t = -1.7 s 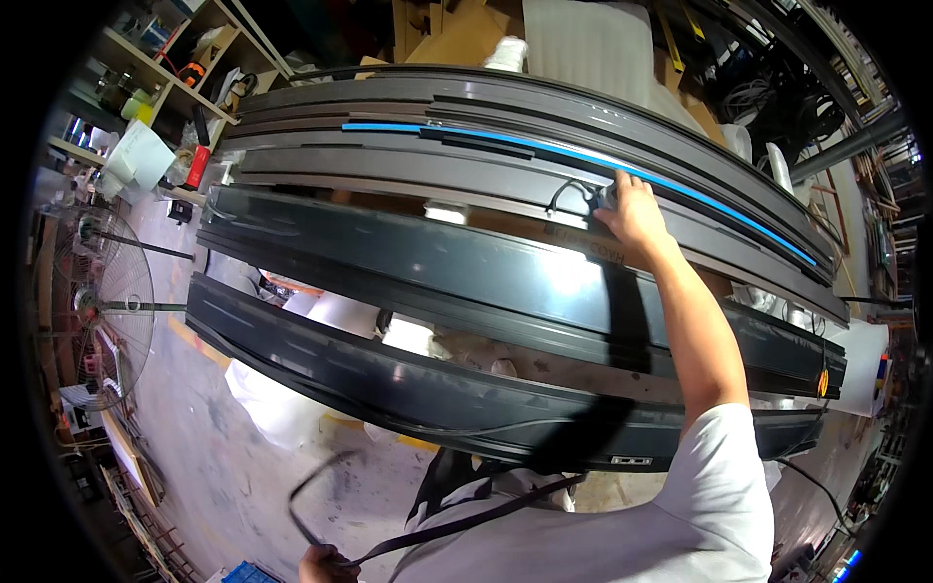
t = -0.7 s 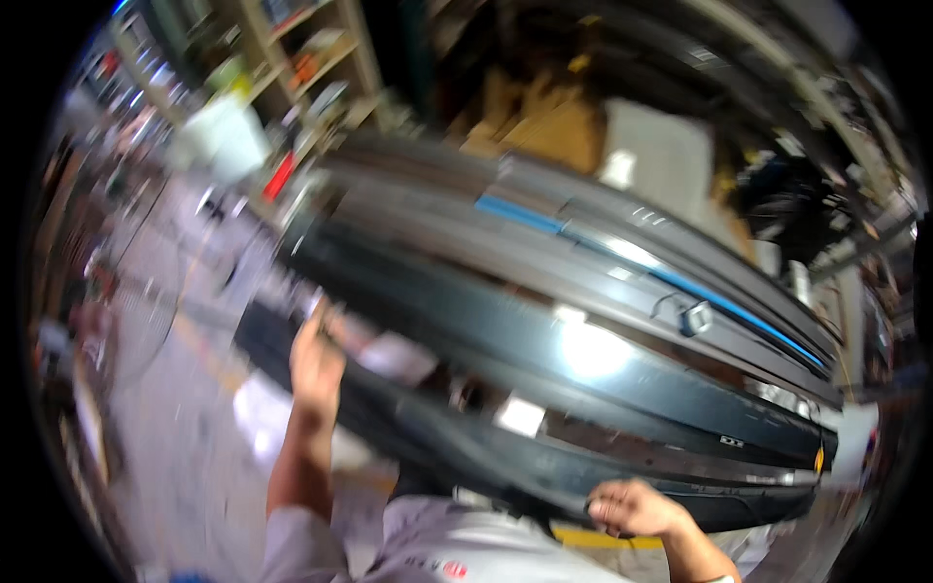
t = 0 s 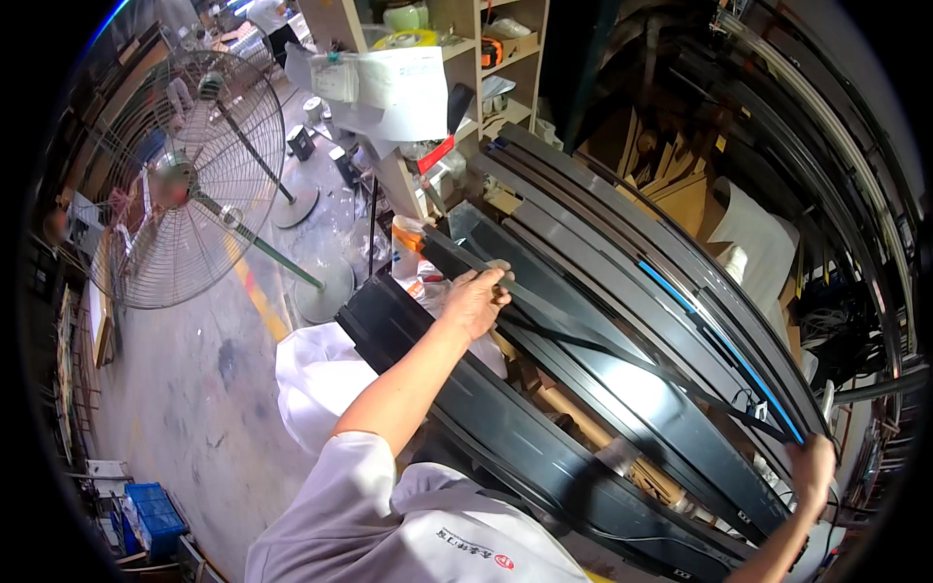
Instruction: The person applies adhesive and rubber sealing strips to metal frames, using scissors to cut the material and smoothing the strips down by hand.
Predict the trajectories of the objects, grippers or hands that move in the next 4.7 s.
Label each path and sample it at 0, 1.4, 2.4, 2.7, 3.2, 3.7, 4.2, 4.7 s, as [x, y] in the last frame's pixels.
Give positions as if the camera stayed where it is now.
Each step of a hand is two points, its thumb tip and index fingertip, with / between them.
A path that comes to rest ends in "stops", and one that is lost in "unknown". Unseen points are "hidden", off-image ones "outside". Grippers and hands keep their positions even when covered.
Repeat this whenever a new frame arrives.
black rubber sealing strip: [641, 364] [525, 311] [557, 335] [559, 336] [556, 342] [556, 341] [560, 355] [574, 357]
left hand: [500, 271]/[503, 267] [437, 253]/[435, 265] [437, 261]/[434, 266] [434, 266]/[431, 269] [435, 267]/[432, 265] [437, 264]/[439, 262] stops
right hand: [792, 454]/[805, 452] [463, 292]/[451, 268] [505, 335]/[487, 300] [503, 326]/[487, 291] [475, 311]/[461, 279] [467, 306]/[457, 275] stops

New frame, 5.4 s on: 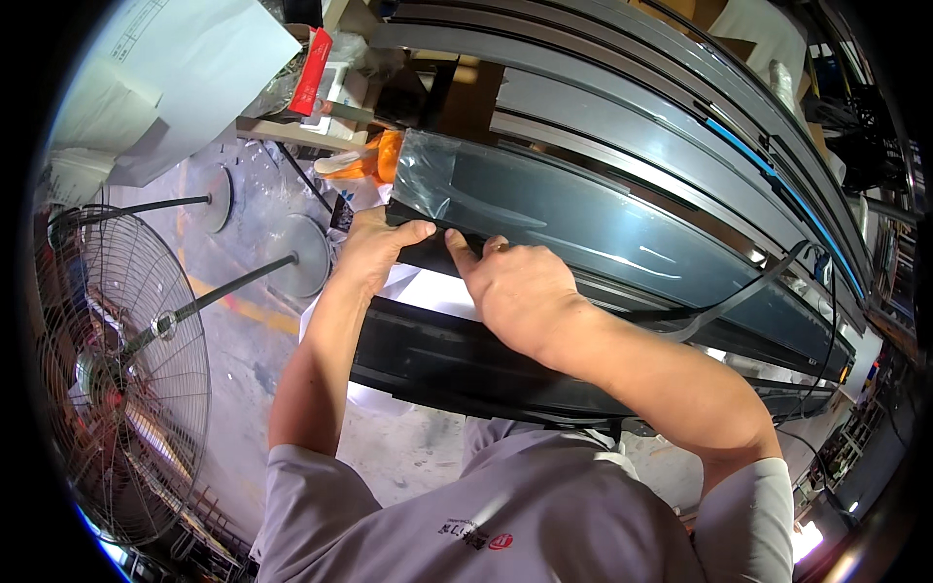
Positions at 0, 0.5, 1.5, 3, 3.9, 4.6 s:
black rubber sealing strip: [691, 326] [673, 313] [783, 278] [822, 395] [816, 407] [838, 372]
left hand: [431, 228]/[428, 209] [430, 227]/[425, 212] [319, 178]/[293, 165] [787, 365]/[795, 356] [806, 386]/[807, 378] [843, 361]/[839, 361]
right hand: [497, 282]/[467, 239] [499, 275]/[462, 231] [798, 363]/[799, 355] [831, 417]/[833, 415] [821, 427]/[818, 427] [845, 378]/[843, 376]

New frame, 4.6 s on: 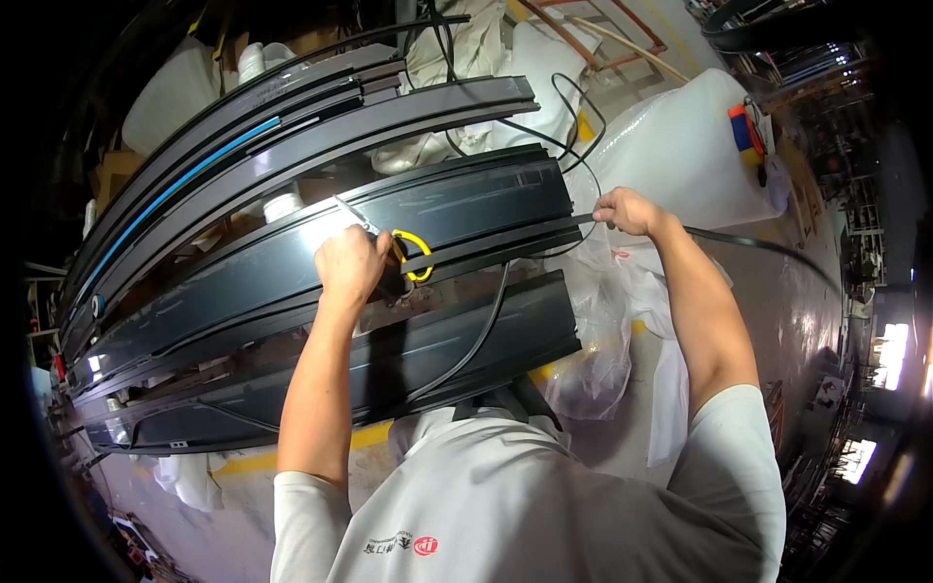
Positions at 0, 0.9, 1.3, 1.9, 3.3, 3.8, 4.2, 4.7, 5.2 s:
black rubber sealing strip: [466, 249] [266, 310] [297, 289] [354, 295] [369, 287] [404, 255] [336, 282] [252, 410] [212, 370]
black rubber sealing strip: [459, 364] [459, 364] [459, 364] [459, 364] [459, 364] [459, 364] [459, 364] [459, 364] [228, 376]
yellow and orange scissors: [397, 248] [397, 248] [415, 254] [614, 337] [580, 260] [754, 177] hidden hidden hidden
left hand: [379, 237]/[357, 253] [543, 231]/[543, 228] [545, 245]/[536, 241] [524, 236]/[525, 226] [546, 223]/[538, 223] [536, 200]/[534, 193] [566, 222]/[562, 204] [626, 364]/[624, 350] [251, 412]/[255, 420]
right hand: [596, 221]/[600, 221] [408, 229]/[411, 203] [355, 226]/[366, 218] [608, 297]/[598, 308] [571, 255]/[576, 264] [746, 167]/[748, 172] [743, 160]/[746, 157] [471, 366]/[454, 342] [286, 389]/[284, 366]

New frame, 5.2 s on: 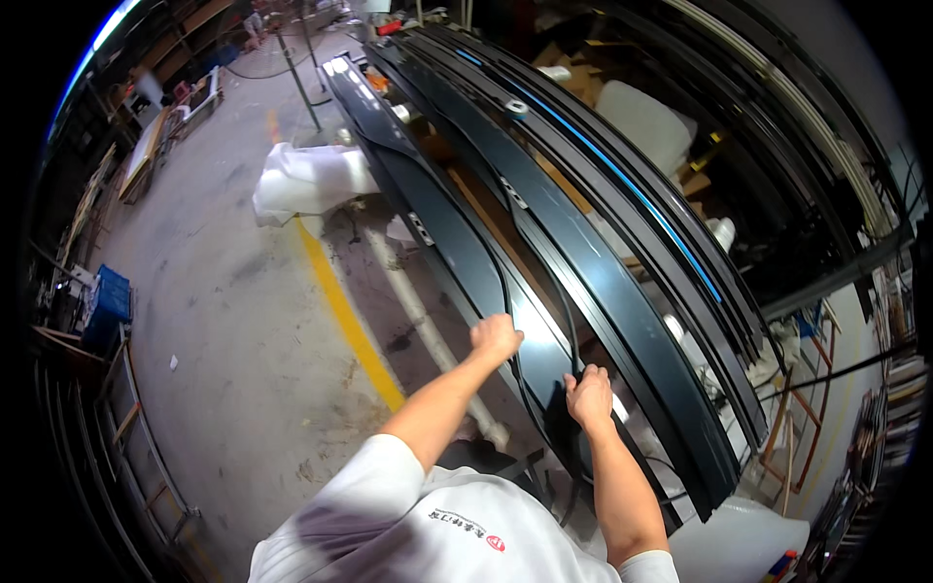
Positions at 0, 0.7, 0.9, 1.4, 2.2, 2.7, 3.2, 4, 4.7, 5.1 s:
black rubber sealing strip: [561, 299] [436, 164] [383, 106] [384, 111] [599, 496] [674, 561] [706, 530] [776, 518] [786, 536] [749, 527]
black rubber sealing strip: [504, 284] [419, 162] [371, 100] [375, 78] [613, 514] [700, 567] [726, 534] [780, 521] [795, 528] hidden
left hand: [517, 336]/[501, 334] [406, 103]/[428, 103] [349, 54]/[356, 55] [315, 3]/outside [468, 45]/[478, 33] [651, 575]/[649, 576] [726, 496]/[727, 500] [792, 522]/[798, 498] [802, 542]/[806, 525] [780, 505]/[783, 506]
right hand: [569, 382]/[586, 378] [582, 397]/[582, 385] [601, 399]/[601, 393] [504, 393]/[514, 389] outside [722, 523]/[717, 519] [698, 558]/[689, 563] [762, 538]/[754, 538] [755, 557]/[750, 554] [721, 550]/[729, 536]

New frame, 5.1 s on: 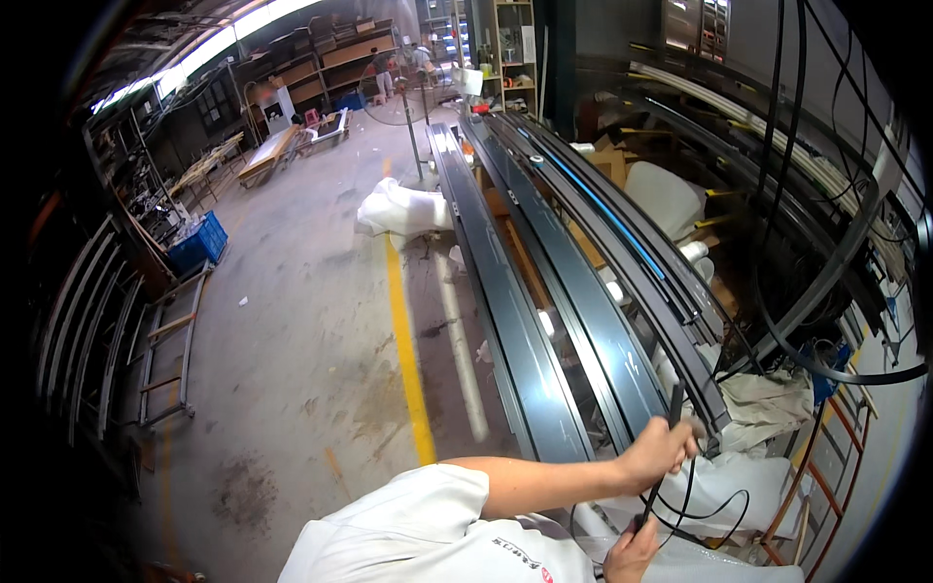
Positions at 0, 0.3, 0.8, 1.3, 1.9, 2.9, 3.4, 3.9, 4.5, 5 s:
black rubber sealing strip: [656, 488] [662, 510] [615, 551] [566, 534] [559, 516] [564, 567] [567, 563] [573, 543] [584, 555] [590, 556]
left hand: [687, 433]/[698, 445] [674, 436]/[686, 444] [638, 521]/[649, 526] [574, 512]/[584, 511] [568, 500]/[577, 505] [577, 487]/[583, 490] [572, 476]/[580, 480] [573, 487]/[584, 491] [580, 535]/[585, 538] [592, 527]/[597, 532]
right hand: [623, 535]/[640, 523] outside [604, 578]/[606, 569] [566, 545]/[556, 555] [569, 511]/[567, 520] outside outside [573, 571]/[565, 582] [592, 572]/[597, 580] [597, 569]/[595, 578]

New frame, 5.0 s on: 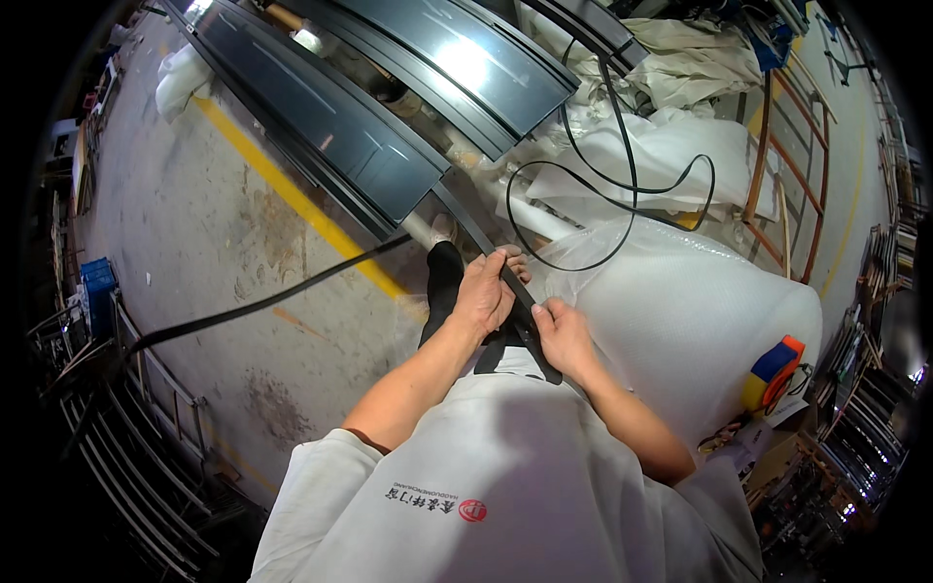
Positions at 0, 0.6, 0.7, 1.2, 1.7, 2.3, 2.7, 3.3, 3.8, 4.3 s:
black rubber sealing strip: [519, 291] [513, 291] [505, 284] [489, 275] [485, 267] [502, 274] [501, 262] [504, 273] [487, 256] [490, 258]
left hand: [501, 249]/[514, 252] [467, 236]/[482, 233] [459, 230]/[475, 225] [463, 238]/[475, 233] [480, 248]/[492, 246] [461, 226]/[469, 222] [459, 224]/[466, 221] [493, 251]/[501, 248] [482, 244]/[491, 243] [473, 236]/[478, 232]
right hand: [537, 309]/[544, 320] [552, 323]/[550, 335] [534, 307]/[534, 321] [508, 297]/[514, 311] [498, 284]/[500, 298] [535, 293]/[538, 293] [535, 283]/[535, 283] [522, 291]/[522, 300] [499, 273]/[499, 270] [509, 271]/[512, 273]

